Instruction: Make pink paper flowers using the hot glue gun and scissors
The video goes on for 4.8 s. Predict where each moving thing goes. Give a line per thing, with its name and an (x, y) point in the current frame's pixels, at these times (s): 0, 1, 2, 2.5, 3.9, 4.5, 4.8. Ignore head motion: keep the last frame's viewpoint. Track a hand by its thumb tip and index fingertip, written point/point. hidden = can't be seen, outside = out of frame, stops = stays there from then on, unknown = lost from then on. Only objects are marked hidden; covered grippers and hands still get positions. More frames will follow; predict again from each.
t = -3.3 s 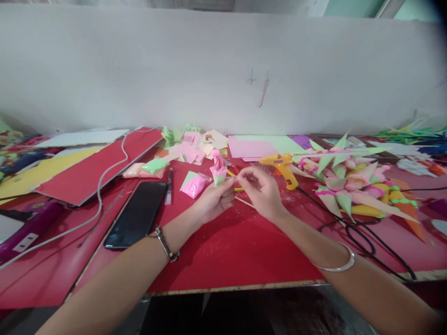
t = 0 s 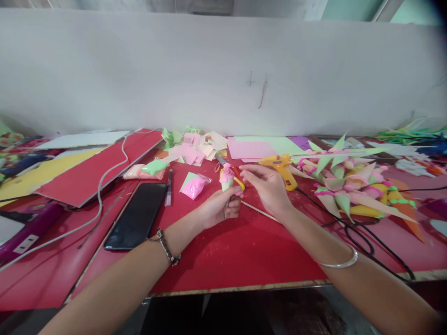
left hand: (243, 188)/(239, 197) (246, 189)/(239, 198) (247, 190)/(238, 199) (235, 178)/(230, 192) (240, 183)/(240, 191) (236, 198)/(232, 203) (236, 199)/(229, 206)
right hand: (244, 172)/(241, 168) (235, 183)/(229, 181) (235, 181)/(232, 169) (233, 187)/(229, 184) (246, 171)/(247, 171) (244, 174)/(241, 170) (247, 172)/(244, 175)

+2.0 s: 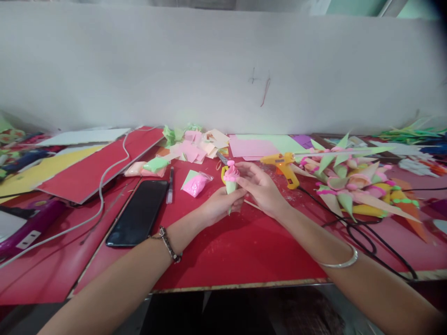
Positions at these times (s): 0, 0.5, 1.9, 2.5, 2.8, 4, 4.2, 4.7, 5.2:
pink paper flower with green cone base: (231, 177) (222, 171) (227, 171) (229, 174) (229, 175) (230, 176) (231, 177) (236, 174) (234, 173)
left hand: (250, 188)/(240, 197) (237, 176)/(232, 189) (242, 181)/(243, 189) (238, 195)/(234, 201) (238, 196)/(231, 204) (241, 199)/(228, 209) (241, 203)/(228, 212) (250, 197)/(247, 204) (248, 188)/(245, 200)
right hand: (237, 179)/(235, 166) (235, 185)/(231, 182) (248, 169)/(249, 169) (246, 172)/(243, 168) (250, 170)/(246, 172) (240, 182)/(240, 174) (239, 185)/(231, 167) (242, 182)/(236, 174) (241, 179)/(236, 167)

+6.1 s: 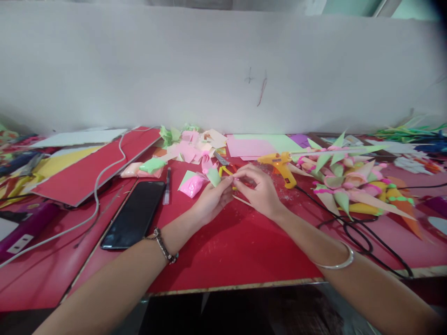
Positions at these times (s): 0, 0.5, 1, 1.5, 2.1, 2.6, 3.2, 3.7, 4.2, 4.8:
pink paper flower with green cone base: (211, 170) (208, 170) (209, 171) (222, 168) (215, 167) (214, 167) (215, 167) (216, 168) (220, 170) (223, 172)
left hand: (233, 177)/(229, 187) (232, 177)/(231, 183) (231, 176)/(226, 186) (236, 179)/(229, 187) (231, 178)/(230, 187) (231, 177)/(230, 186) (231, 177)/(231, 186) (232, 179)/(232, 187) (237, 185)/(236, 192) (240, 189)/(238, 195)
right hand: (236, 180)/(232, 181) (244, 169)/(239, 170) (234, 181)/(227, 177) (238, 176)/(230, 178) (238, 173)/(238, 175) (238, 176)/(240, 178) (239, 174)/(236, 170) (241, 172)/(237, 175) (241, 172)/(242, 174) (243, 170)/(238, 170)

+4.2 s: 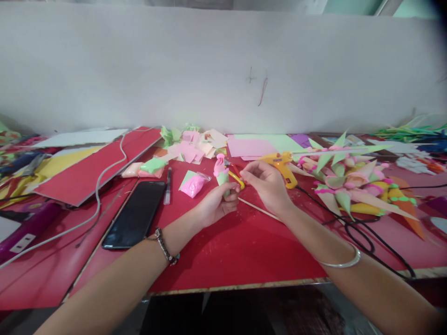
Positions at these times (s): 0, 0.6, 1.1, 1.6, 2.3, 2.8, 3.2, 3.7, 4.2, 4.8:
pink paper flower with green cone base: (221, 170) (224, 172) (226, 173) (226, 173) (228, 174) (232, 177) (233, 177) (234, 178) (222, 171) (213, 169)
left hand: (238, 185)/(237, 192) (241, 189)/(239, 195) (242, 189)/(240, 196) (243, 190)/(240, 196) (243, 191)/(241, 197) (247, 193)/(244, 201) (248, 195)/(245, 203) (248, 197)/(249, 205) (241, 182)/(239, 192) (234, 177)/(228, 188)
right hand: (242, 172)/(243, 174) (244, 170)/(239, 170) (245, 169)/(245, 166) (243, 171)/(241, 170) (239, 176)/(239, 172) (236, 180)/(235, 179) (234, 181)/(241, 171) (235, 181)/(239, 164) (238, 175)/(233, 168) (235, 181)/(229, 181)

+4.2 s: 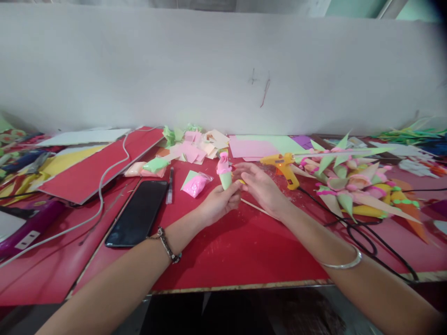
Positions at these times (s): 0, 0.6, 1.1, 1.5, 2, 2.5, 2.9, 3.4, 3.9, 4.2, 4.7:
pink paper flower with green cone base: (224, 171) (216, 169) (213, 169) (220, 171) (225, 171) (225, 172) (226, 172) (229, 174) (233, 175) stops
left hand: (243, 182)/(242, 192) (237, 177)/(230, 188) (237, 178)/(230, 188) (240, 180)/(240, 188) (243, 184)/(246, 191) (243, 184)/(246, 192) (244, 184)/(247, 192) (248, 189)/(246, 195) (251, 191)/(239, 200) (250, 192)/(242, 203) (251, 193)/(240, 206)
right hand: (241, 175)/(236, 168) (237, 181)/(231, 182) (251, 168)/(247, 169) (243, 174)/(244, 177) (248, 169)/(244, 166) (250, 169)/(246, 162) (250, 169)/(248, 167) (248, 171)/(245, 166) (241, 178)/(239, 177) (240, 178)/(240, 178) (240, 177)/(245, 174)

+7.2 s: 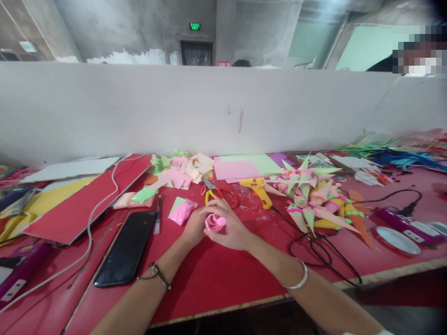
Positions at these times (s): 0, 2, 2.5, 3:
pink paper flower with green cone base: (214, 222) (305, 191) hidden hidden
left hand: (213, 219)/(217, 221) (210, 219)/(219, 217) (200, 215)/(212, 211) (187, 202)/(191, 196)
right hand: (207, 230)/(202, 216) (306, 190)/(306, 187) unknown

